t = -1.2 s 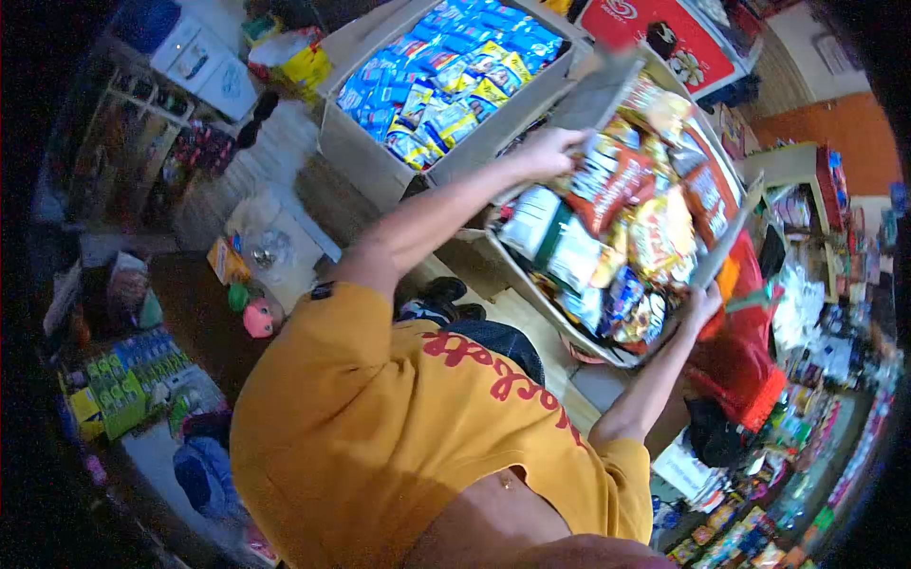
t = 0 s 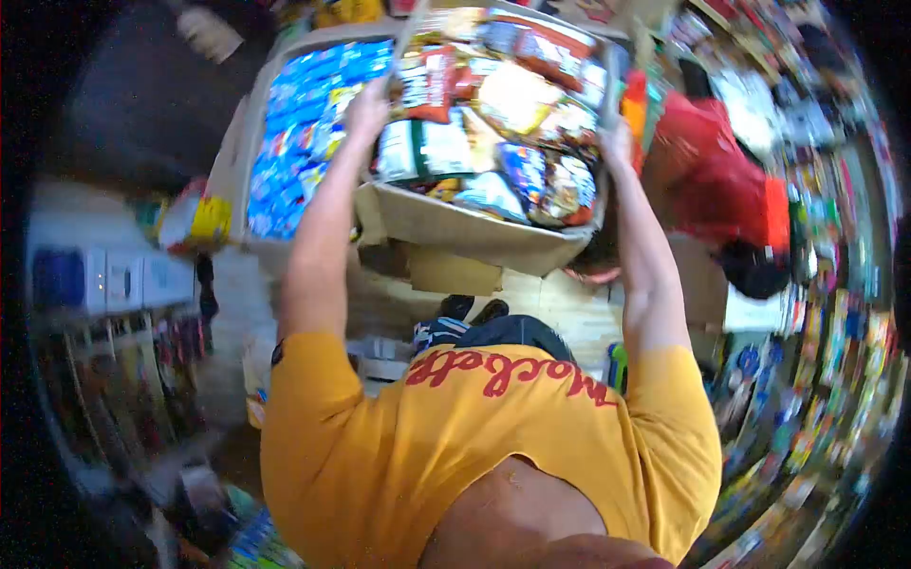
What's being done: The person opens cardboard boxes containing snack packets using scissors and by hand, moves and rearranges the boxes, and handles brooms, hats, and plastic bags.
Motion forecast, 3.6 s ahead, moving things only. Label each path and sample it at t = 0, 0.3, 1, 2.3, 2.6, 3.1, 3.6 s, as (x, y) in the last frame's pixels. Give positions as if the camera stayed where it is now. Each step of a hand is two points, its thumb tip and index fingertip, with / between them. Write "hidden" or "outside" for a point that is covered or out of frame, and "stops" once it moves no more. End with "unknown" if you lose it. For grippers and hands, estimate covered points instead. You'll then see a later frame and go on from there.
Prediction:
cardboard box of assorted snack packets: (491, 131) (511, 124) (513, 96) stops
red-bristled broom: (774, 213) (774, 213) (774, 213) (748, 160) (754, 177) (779, 159) (805, 214)
black cap: (754, 269) (754, 269) (754, 269) (738, 209) (745, 206) (758, 209) (792, 241)
teal-handled broom: (672, 124) (664, 118) (719, 204) stops
left hand: (386, 93)/(388, 83) (452, 92)/(451, 62) (759, 249)/(776, 250) (743, 175)/(764, 172) (742, 178)/(770, 171) (767, 173)/(791, 184) (775, 303)/(784, 310)
right hand: (594, 131)/(600, 119) (657, 181)/(662, 158) (772, 311)/(781, 306) (763, 229)/(767, 215) (765, 238)/(763, 226) (717, 278)/(718, 272) (718, 341)/(720, 335)

